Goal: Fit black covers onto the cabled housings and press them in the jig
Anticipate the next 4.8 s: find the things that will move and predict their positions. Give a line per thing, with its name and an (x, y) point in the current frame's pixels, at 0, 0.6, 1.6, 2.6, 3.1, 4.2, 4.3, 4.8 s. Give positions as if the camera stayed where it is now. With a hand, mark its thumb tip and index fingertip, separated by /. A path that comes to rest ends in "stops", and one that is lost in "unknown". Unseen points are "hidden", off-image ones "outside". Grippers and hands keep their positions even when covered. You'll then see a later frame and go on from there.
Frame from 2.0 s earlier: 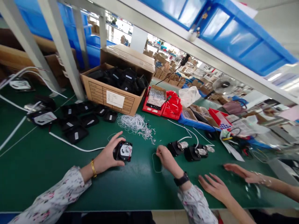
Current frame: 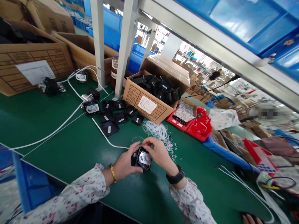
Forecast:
left hand: (144, 173)/(140, 144) (142, 172)/(139, 149) (142, 172)/(137, 156) (140, 171)/(136, 157) (141, 171)/(144, 149) (145, 150)/(147, 151) (144, 151)/(147, 149) (140, 165)/(144, 143)
right hand: (146, 146)/(143, 145) (145, 148)/(142, 150) (144, 147)/(142, 150) (142, 146)/(143, 149) (145, 148)/(146, 151) (154, 158)/(151, 153) (154, 160)/(153, 152) (153, 161)/(153, 150)

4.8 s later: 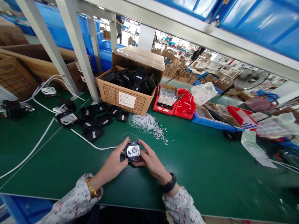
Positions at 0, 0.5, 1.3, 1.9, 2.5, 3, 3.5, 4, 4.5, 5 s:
black valve housing with white cable: (133, 151) (133, 151) (133, 153) (132, 151) (125, 153) (128, 157) (138, 161) (154, 160) stops
black plastic cover: (122, 116) (122, 116) (120, 117) (155, 176) (131, 151) (132, 154) (137, 169) (154, 168) (154, 170) (154, 170)
left hand: (127, 159)/(129, 137) (130, 158)/(129, 136) (132, 165)/(128, 137) (132, 163)/(129, 140) (134, 164)/(125, 136) (128, 157)/(129, 141) (135, 173)/(137, 157) (148, 172)/(152, 154) (154, 135)/(154, 134) (151, 140)/(150, 141)
right hand: (139, 151)/(140, 141) (137, 159)/(140, 140) (122, 118)/(122, 120) (154, 171)/(157, 158) (125, 167)/(126, 139) (131, 161)/(132, 153) (146, 170)/(141, 157) (169, 158)/(168, 152) (170, 145)/(169, 145) (170, 144)/(170, 145)

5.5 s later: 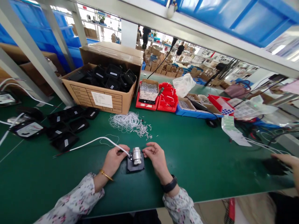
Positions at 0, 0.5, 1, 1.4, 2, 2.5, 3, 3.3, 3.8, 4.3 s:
small silver screw: hidden hidden (157, 136) (157, 136) (152, 157) (142, 171) (142, 172) hidden hidden hidden
small silver screw: hidden hidden hidden hidden hidden (128, 174) (128, 183) (129, 193) (120, 169) (131, 173)
left hand: (129, 152)/(129, 151) (130, 152)/(129, 154) (127, 155)/(130, 156) (133, 142)/(136, 142) (135, 141)/(135, 142) (127, 175)/(128, 177) (120, 173)/(119, 172) (126, 194)/(130, 191) (121, 174)/(123, 173) (130, 172)/(131, 175)
right hand: (145, 150)/(147, 148) (145, 152)/(143, 153) (146, 155)/(141, 155) (157, 142)/(155, 138) (155, 155)/(152, 155) (147, 172)/(144, 174) (147, 180)/(142, 174) (137, 178)/(143, 153) (137, 175)/(142, 154) (137, 174)/(142, 154)

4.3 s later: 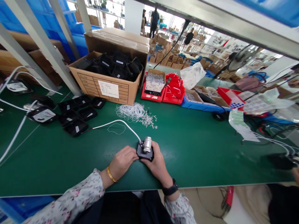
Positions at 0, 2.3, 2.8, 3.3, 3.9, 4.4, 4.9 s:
black valve housing with white cable: (146, 150) hidden hidden hidden (205, 138) stops
black valve housing with white cable: (43, 103) (30, 101) outside (110, 152) (113, 155) (113, 153) (123, 139)
thin white gasket ring: (116, 128) (116, 128) (116, 128) (116, 128) (116, 128) (115, 129) (129, 114)
left hand: (138, 157)/(138, 159) (36, 92)/(32, 91) outside (99, 169)/(110, 139) (112, 168)/(110, 144) (111, 167)/(108, 140) (120, 152)/(118, 129)

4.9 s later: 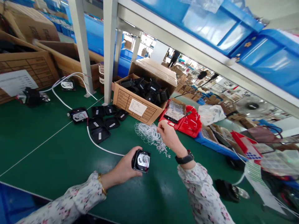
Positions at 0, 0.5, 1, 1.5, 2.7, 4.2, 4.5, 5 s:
thin white gasket ring: (156, 138) (142, 177) (144, 161) (144, 161) (143, 161) (144, 161) (144, 161) hidden
left hand: (141, 177)/(143, 150) (144, 174)/(144, 152) (143, 176)/(143, 153) (142, 175)/(141, 150) (142, 174)/(137, 152) (142, 177)/(143, 153) (141, 174)/(139, 148) (140, 174)/(138, 154)
right hand: (159, 129)/(159, 131) (150, 165)/(151, 167) (151, 153)/(153, 155) (148, 153)/(147, 153) (140, 152)/(138, 152) (151, 152)/(151, 154) (151, 152)/(149, 153) (142, 151)/(140, 153)

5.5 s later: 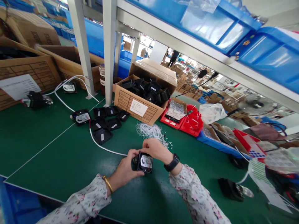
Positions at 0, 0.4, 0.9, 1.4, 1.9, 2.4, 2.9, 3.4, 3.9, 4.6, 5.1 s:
left hand: (142, 174)/(139, 155) (143, 174)/(144, 151) (143, 157)/(144, 151) (141, 160)/(146, 148) (139, 166)/(143, 144) (141, 169)/(144, 145) (143, 170)/(144, 146) (141, 165)/(143, 146) (142, 170)/(144, 146) stops
right hand: (142, 150)/(144, 152) (145, 149)/(147, 153) (153, 156)/(148, 158) (155, 165)/(154, 155) (154, 163)/(152, 154) (154, 164)/(152, 154) (155, 165)/(153, 155) (155, 170)/(154, 156) (154, 169)/(154, 156) stops

